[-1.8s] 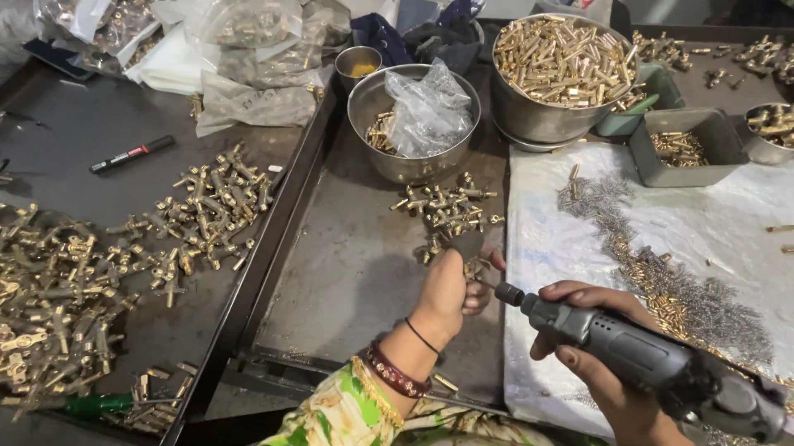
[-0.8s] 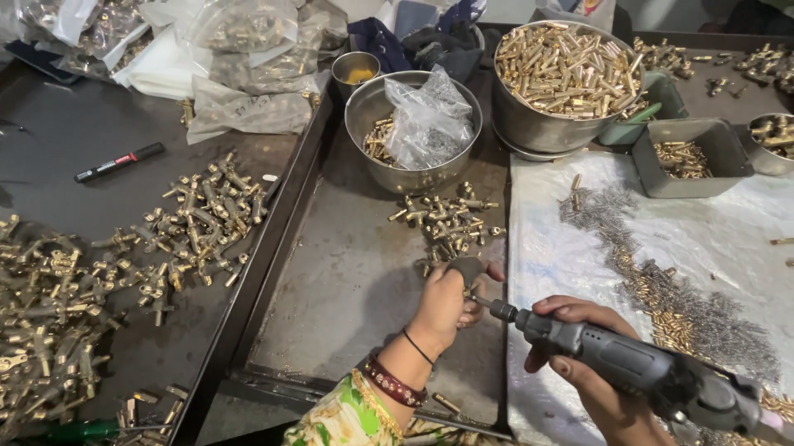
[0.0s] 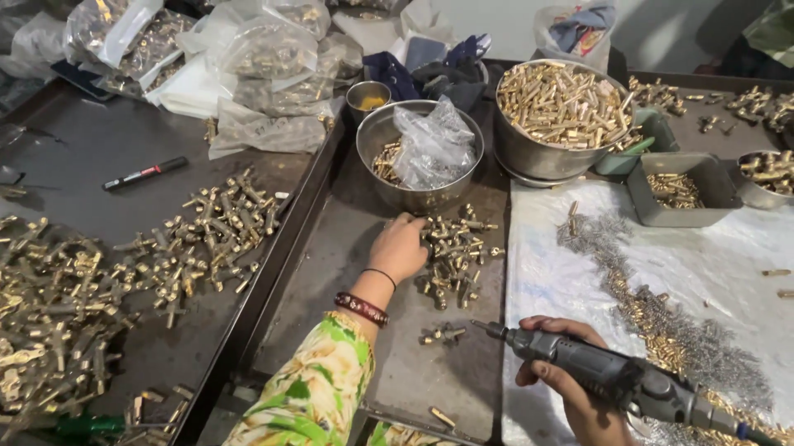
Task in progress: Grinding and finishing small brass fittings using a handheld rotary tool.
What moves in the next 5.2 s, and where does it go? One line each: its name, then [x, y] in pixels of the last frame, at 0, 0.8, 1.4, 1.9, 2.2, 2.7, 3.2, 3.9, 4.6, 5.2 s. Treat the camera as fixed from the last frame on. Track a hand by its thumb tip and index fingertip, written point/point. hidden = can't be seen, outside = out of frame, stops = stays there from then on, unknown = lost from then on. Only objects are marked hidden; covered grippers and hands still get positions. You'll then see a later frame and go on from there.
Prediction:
grey handheld rotary tool: [602, 370] [599, 363] [646, 415] [655, 420] [653, 420] [658, 422] [659, 424] outside [581, 406] [576, 403]
small brass fitting: hidden [408, 229] [469, 330] [466, 334] [475, 350] [467, 339] [468, 345] [470, 354] hidden hidden
left hand: [415, 246]/[422, 223] [401, 239]/[413, 226] [474, 298]/[490, 329] [470, 294]/[495, 324] [487, 314]/[505, 336] [472, 294]/[500, 331] [480, 309]/[504, 327] [492, 321]/[514, 345] [402, 248]/[402, 225] [398, 270]/[410, 249]
right hand: [537, 365]/[545, 329] [538, 358]/[546, 323] [568, 412]/[573, 356] [587, 427]/[586, 361] [586, 427]/[584, 366] [596, 428]/[595, 366] [593, 432]/[595, 373] outside/[571, 405] [520, 403]/[527, 365] [516, 402]/[522, 364]

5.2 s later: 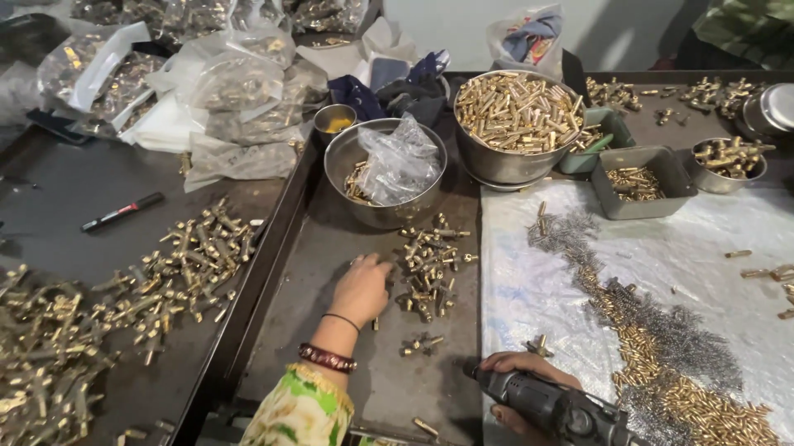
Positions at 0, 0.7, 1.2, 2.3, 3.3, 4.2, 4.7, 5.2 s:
grey handheld rotary tool: [552, 404] [564, 393] [578, 387] outside [642, 425] [644, 426] [638, 441] outside
small brass fitting: hidden hidden [421, 301] [459, 355] [460, 367] [464, 373] [463, 379] [456, 362]
left hand: [377, 287]/[387, 265] [410, 314]/[406, 289] [404, 316]/[414, 281] [458, 317]/[477, 356] [447, 340]/[472, 337] [449, 350]/[476, 340] [448, 352]/[473, 347] [449, 315]/[479, 345]
right hand: [496, 408]/[498, 369] [507, 397]/[514, 358] [520, 392]/[526, 352] outside/[577, 397] [599, 427]/[584, 369] [588, 424]/[581, 373] outside/[574, 385] outside/[589, 396]

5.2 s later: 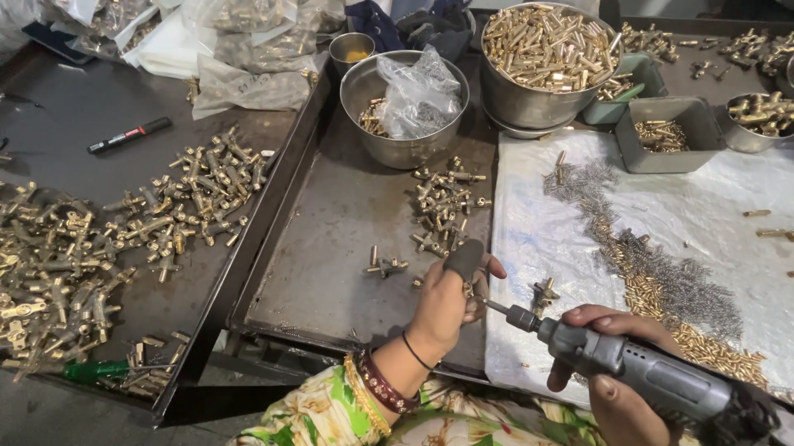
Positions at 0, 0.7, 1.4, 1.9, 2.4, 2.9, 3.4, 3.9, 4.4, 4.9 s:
grey handheld rotary tool: [658, 378] [653, 384] [640, 400] [637, 384] [624, 378] [627, 376] [633, 384] [663, 389] [662, 357] [674, 361]
small brass fitting: [473, 291] [477, 298] [480, 311] hidden hidden hidden hidden hidden hidden hidden
small brass fitting: [388, 266] [388, 266] [388, 266] [388, 266] [413, 251] [437, 236] [477, 291] [475, 290] [484, 304] hidden
left hand: [470, 246]/[497, 277] [482, 261]/[507, 275] [489, 276]/[512, 290] [370, 254]/[374, 231] [400, 267]/[388, 257] [433, 257]/[446, 246] [476, 268]/[494, 300] [477, 257]/[510, 296] [484, 287]/[516, 291] [377, 236]/[391, 229]
right hand: [597, 378]/[604, 326] [585, 382]/[597, 331] [566, 389]/[578, 349] [570, 378]/[581, 330] [557, 377]/[566, 332] [561, 377]/[569, 330] [563, 381]/[576, 333] [586, 396]/[598, 339] [621, 369]/[605, 312] [630, 375]/[620, 315]

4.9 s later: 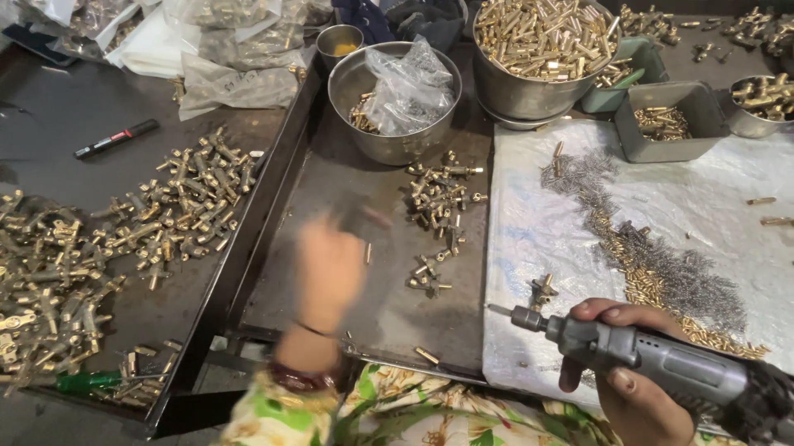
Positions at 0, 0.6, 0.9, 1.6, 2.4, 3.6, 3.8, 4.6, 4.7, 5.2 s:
grey handheld rotary tool: [670, 362] [654, 362] [647, 364] [647, 364] [642, 363] [639, 374] [631, 379] [599, 408] [599, 408] [616, 398]
small brass fitting: [427, 265] [427, 265] [439, 267] [447, 248] [487, 296] [463, 290] [461, 289] [469, 297] [467, 296] [459, 290]
left hand: [364, 238]/[377, 231] [425, 281]/[417, 272] [430, 277]/[419, 268] [416, 239]/[431, 221] [472, 267]/[476, 285] [474, 252]/[487, 291] [471, 250]/[488, 291] [467, 273]/[486, 285] [468, 270]/[485, 286] [470, 258]/[489, 285]
right hand: [624, 377]/[614, 314] [608, 378]/[604, 319] [597, 377]/[591, 320] [590, 371]/[587, 319] [585, 373]/[583, 319] [575, 376]/[580, 325] [564, 377]/[575, 328] [528, 397]/[549, 357] [531, 398]/[549, 356] [549, 392]/[566, 349]

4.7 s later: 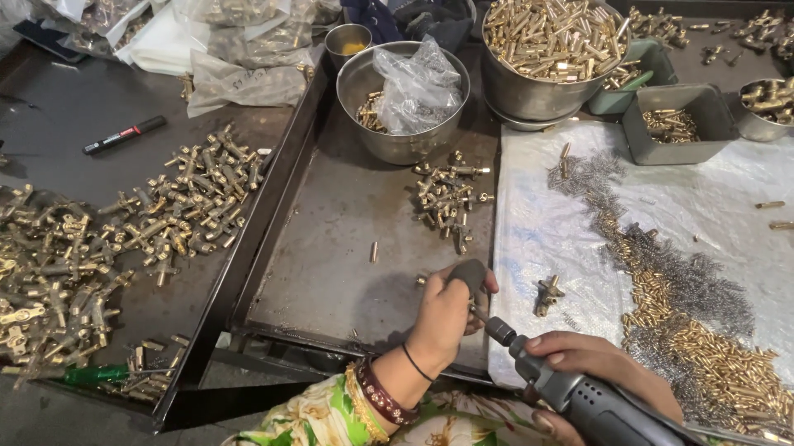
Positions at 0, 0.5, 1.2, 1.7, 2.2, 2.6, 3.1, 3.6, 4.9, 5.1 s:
grey handheld rotary tool: [602, 415] [619, 405] [599, 417] [529, 401] [563, 423] [599, 384] [599, 351] [589, 365] [590, 425] [590, 425]
small brass fitting: [474, 305] [470, 299] [472, 311] [476, 327] [474, 318] [487, 319] [511, 327] [537, 337] [486, 317] [487, 316]
left hand: [471, 274]/[488, 290] [474, 262]/[492, 289] [481, 284]/[498, 300] [491, 308]/[502, 325] [487, 295]/[502, 313] [509, 304]/[524, 305] [608, 418]/[586, 330] [562, 357]/[582, 323] [504, 288]/[515, 313] [502, 286]/[515, 309]
right hand: [533, 404]/[552, 362] [551, 399]/[569, 355] [535, 408]/[554, 367] [544, 437]/[518, 409] [554, 425]/[536, 397] [530, 384]/[536, 339] unknown

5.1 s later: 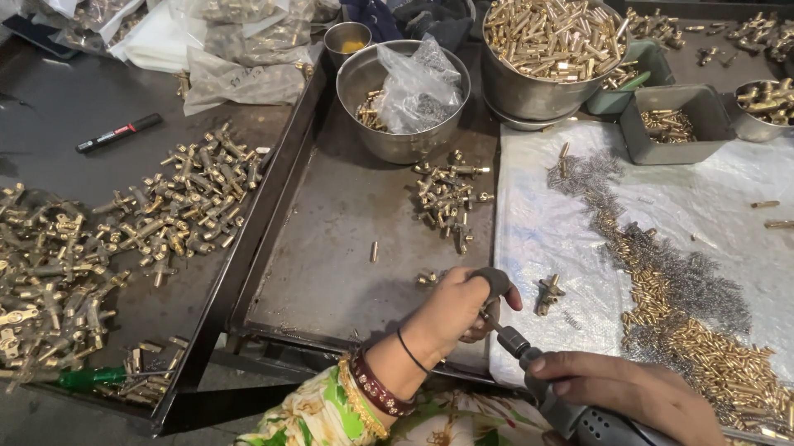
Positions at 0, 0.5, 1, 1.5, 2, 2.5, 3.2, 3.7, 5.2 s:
grey handheld rotary tool: [589, 421] [591, 420] [593, 419] [598, 363] [594, 369] [627, 388] [614, 417] [598, 426] [623, 402]
small brass fitting: [485, 313] [482, 312] [481, 310] [523, 341] [552, 365] [477, 296] [480, 302] [482, 314] [473, 309]
left hand: [500, 283]/[513, 307] [495, 281]/[509, 304] [487, 282]/[505, 300] [548, 381]/[584, 319] [579, 430]/[625, 345] [497, 272]/[517, 289] [491, 262]/[510, 305] [495, 286]/[511, 309] [486, 276]/[494, 308]
right hand: [579, 422]/[565, 394] [555, 421]/[555, 392] [548, 417]/[560, 382] [553, 372]/[556, 322] [559, 362]/[560, 325] [550, 386]/[555, 339] [562, 416]/[575, 374] [586, 423]/[567, 392] [562, 405]/[578, 360]

